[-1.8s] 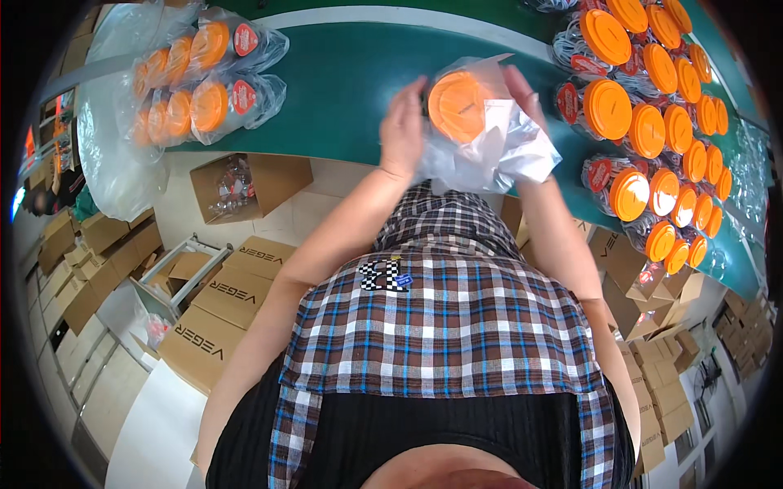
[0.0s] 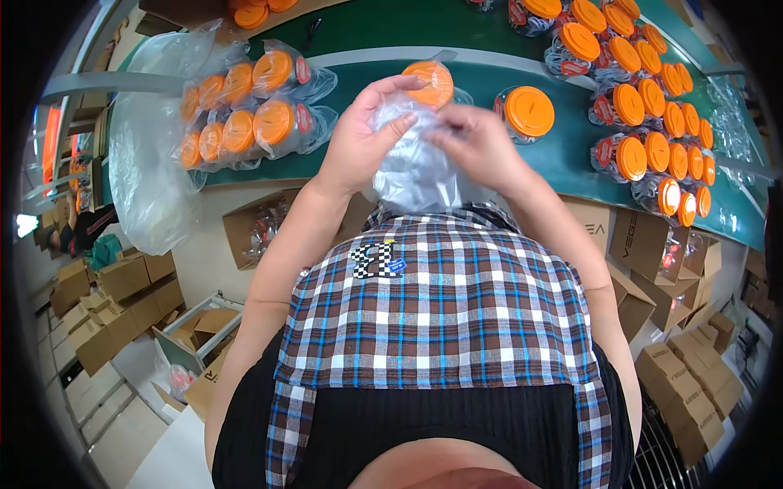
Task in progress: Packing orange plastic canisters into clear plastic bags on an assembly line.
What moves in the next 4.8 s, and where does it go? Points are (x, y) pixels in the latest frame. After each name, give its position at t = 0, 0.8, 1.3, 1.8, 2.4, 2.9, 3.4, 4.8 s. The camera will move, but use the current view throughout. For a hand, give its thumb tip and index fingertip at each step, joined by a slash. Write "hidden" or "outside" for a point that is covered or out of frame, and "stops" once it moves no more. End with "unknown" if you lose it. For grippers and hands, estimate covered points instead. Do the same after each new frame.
bunch of clear plastic bags: (414, 159) (502, 175) (507, 177) (490, 175) (434, 185) (481, 202) (506, 220) (488, 193)
clear plastic bag: hidden hidden hidden hidden (502, 153) (555, 175) (557, 202) (536, 163)
left hand: (409, 120)/(410, 85) (498, 158)/(501, 160) (484, 154)/(488, 154) (477, 155)/(467, 155) (430, 141)/(423, 140) (473, 179)/(500, 174) (502, 211)/(515, 218) (494, 145)/(494, 143)
right hand: (429, 159)/(422, 135) (557, 132)/(548, 121) (560, 138)/(553, 123) (532, 149)/(528, 134) (535, 167)/(536, 161) (573, 138)/(567, 136) (562, 150)/(558, 150) (563, 136)/(561, 133)

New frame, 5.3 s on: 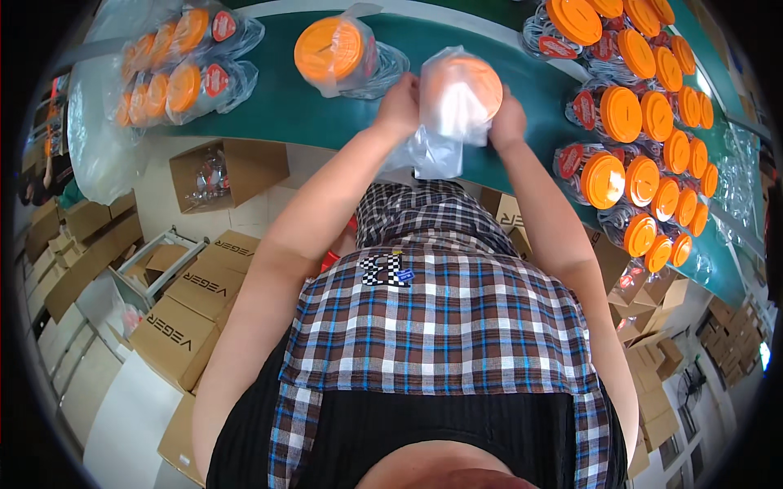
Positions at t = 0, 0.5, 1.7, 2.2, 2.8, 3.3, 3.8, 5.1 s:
orange-lidded canister: (334, 53) (334, 53) (335, 52) (246, 20) (226, 17) stops
orange-lidded canister: (462, 93) (465, 95) (412, 63) (293, 15) (273, 5) stops
orange-lidded canister: (592, 176) (592, 176) (592, 176) (592, 176) (601, 178) (500, 104) (480, 92) (480, 92)
bunch of clear plastic bags: (426, 153) (439, 158) (371, 141) (295, 101) (315, 122) (310, 143) (370, 176) (299, 92)
clear plastic bag: (349, 59) (349, 59) (343, 57) (251, 24) (232, 22) stops
clear plastic bag: (459, 98) (461, 92) (409, 59) (297, 10) (286, 11) stops
left hand: (427, 100)/(422, 83) (425, 111)/(422, 85) (346, 100)/(323, 79) (281, 55)/(267, 41) (293, 86)/(305, 74) (300, 104)/(320, 66) (343, 131)/(348, 89) (299, 77)/(306, 59)
right hand: (482, 91)/(488, 92) (494, 109)/(493, 111) (412, 97)/(424, 68) (323, 52)/(333, 20) (558, 115)/(589, 100) (488, 111)/(539, 89) (401, 160)/(403, 143) (404, 55)/(399, 57)

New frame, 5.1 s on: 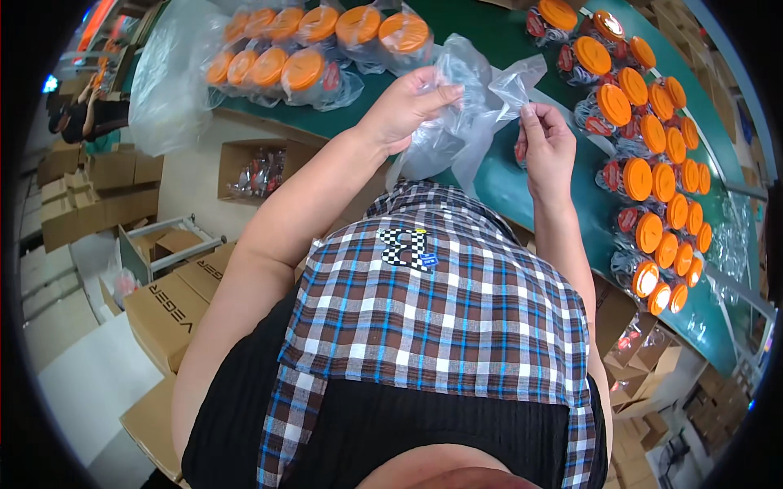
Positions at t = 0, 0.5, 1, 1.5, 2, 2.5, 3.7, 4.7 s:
orange-lidded canister: (526, 147) (526, 147) (526, 147) (526, 147) (526, 147) (526, 147) (554, 163) (465, 98)
bunch of clear plastic bags: (447, 110) (444, 97) (445, 116) (440, 156) (396, 168) (459, 215) (496, 189) (424, 189)
clear plastic bag: (504, 100) (492, 109) (488, 114) (478, 135) (468, 167) (525, 211) (544, 163) (470, 105)
left hand: (457, 99)/(460, 90) (442, 81)/(456, 42) (466, 119)/(466, 125) (476, 135)/(470, 131) (420, 132)/(427, 126) (471, 205)/(485, 207) (516, 160)/(515, 156) (398, 181)/(403, 175)
right hand: (524, 110)/(518, 111) (511, 117)/(508, 122) (497, 131)/(500, 135) (482, 151)/(484, 135) (510, 200)/(508, 183) (557, 182)/(552, 175) (570, 164)/(568, 147) (527, 137)/(535, 111)

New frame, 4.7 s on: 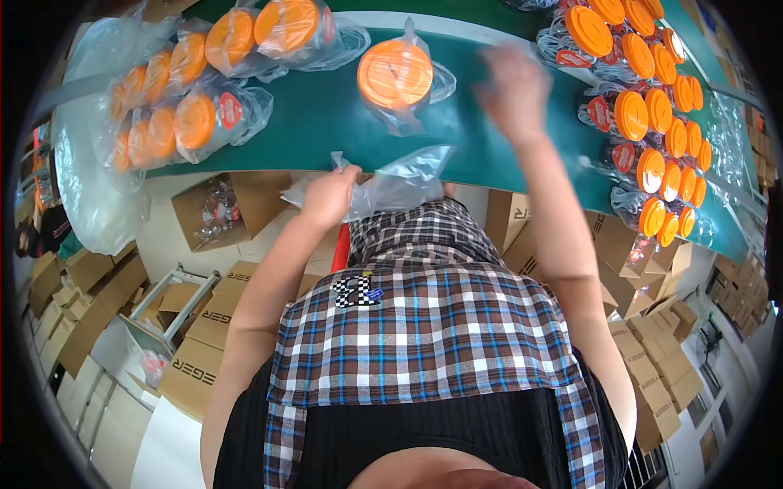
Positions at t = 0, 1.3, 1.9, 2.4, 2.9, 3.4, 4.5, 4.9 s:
orange-lidded canister: (577, 37) (577, 37) (577, 37) (577, 37) (577, 37) (552, 147) (559, 171) (499, 103)
bunch of clear plastic bags: (385, 183) (518, 230) (498, 218) (470, 226) (490, 179) (496, 193) (479, 192) (434, 185)
clear plastic bag: hidden hidden (595, 277) (576, 230) (564, 167) (554, 175) (555, 172) (495, 107)
left hand: (353, 185)/(357, 175) (538, 190)/(522, 147) (535, 192)/(546, 159) (501, 183)/(506, 176) (516, 109)/(511, 102) (508, 147)/(506, 134) (503, 157)/(502, 134) (430, 140)/(427, 118)
right hand: (490, 91)/(493, 58) (544, 244)/(554, 243) (569, 221)/(564, 223) (593, 183)/(587, 180) (573, 103)/(568, 101) (560, 118)/(558, 114) (544, 175)/(556, 150) (486, 125)/(494, 98)

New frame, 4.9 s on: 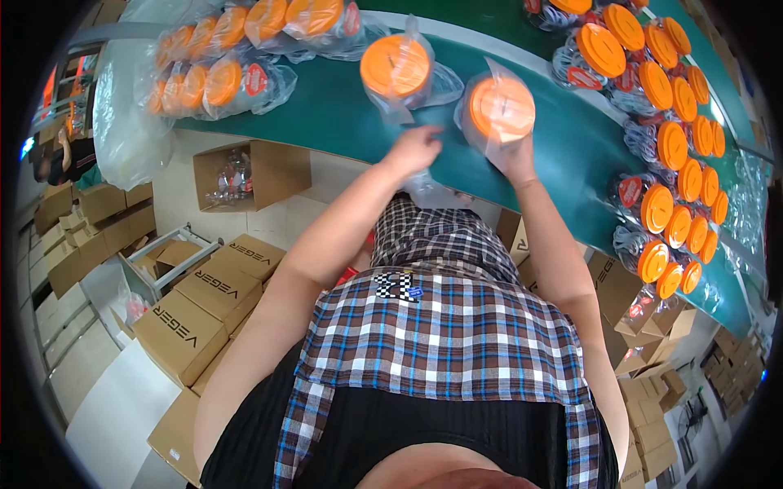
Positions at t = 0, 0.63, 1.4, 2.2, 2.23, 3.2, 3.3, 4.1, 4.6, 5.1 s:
orange-lidded canister: (398, 70) (302, 81) (261, 76) stops
orange-lidded canister: (498, 111) (369, 77) (311, 78) stops
orange-lidded canister: (591, 55) (591, 55) (596, 61) (547, 146) stops
bunch of clear plastic bags: (431, 189) (331, 154) (287, 188) (473, 191) (480, 191) (534, 200) (527, 201) (395, 149) (411, 154) (403, 157)
clear plastic bag: (407, 77) (305, 90) (263, 84) stops
clear plastic bag: (494, 115) (379, 85) (324, 82) stops
clear plastic bag: hidden hidden hidden hidden hidden hidden hidden (446, 145) (423, 130) (413, 143)
left hand: (433, 144)/(436, 124) (327, 107)/(317, 86) (299, 169)/(311, 154) (497, 171)/(511, 120) (501, 167)/(510, 117) (516, 179)/(509, 174) (516, 173)/(507, 169) (374, 112)/(370, 90) (418, 136)/(420, 137) (407, 110)/(404, 118)
right hand: (491, 138)/(502, 113) (400, 108)/(399, 88) (590, 50)/(621, 38) (492, 193)/(496, 157) (496, 193)/(496, 162) (580, 169)/(581, 164) (581, 174)/(596, 171) (467, 137)/(463, 132) (428, 146)/(432, 123) (445, 141)/(451, 112)

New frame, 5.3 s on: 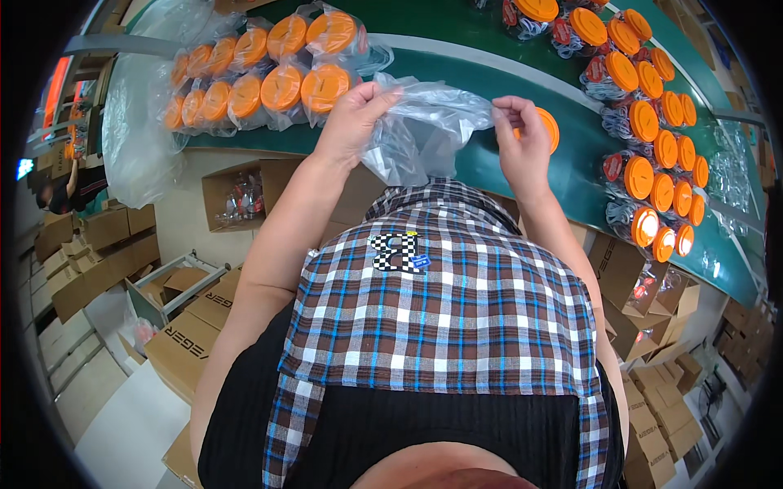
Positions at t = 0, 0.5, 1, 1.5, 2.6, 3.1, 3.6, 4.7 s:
orange-lidded canister: (537, 132) (537, 132) (537, 132) (537, 132) (537, 132) (516, 126) (518, 128) (427, 66)
bunch of clear plastic bags: (398, 147) (372, 140) (405, 150) (447, 171) (478, 184) (454, 184) (434, 170) (416, 156)
clear plastic bag: (438, 120) (429, 150) (484, 192) (523, 146) (505, 133) (503, 115) (513, 127) (429, 70)
left hand: (396, 99)/(400, 99) (383, 100)/(374, 97) (446, 203)/(454, 193) (497, 135)/(497, 133) (479, 137)/(472, 131) (475, 138)/(466, 129) (480, 154)/(474, 127) (415, 101)/(405, 85)
right hand: (486, 120)/(493, 97) (473, 188)/(470, 180) (514, 178)/(510, 187) (556, 112)/(550, 111) (533, 117)/(529, 121) (527, 121)/(526, 122) (522, 161)/(526, 152) (492, 68)/(483, 45)

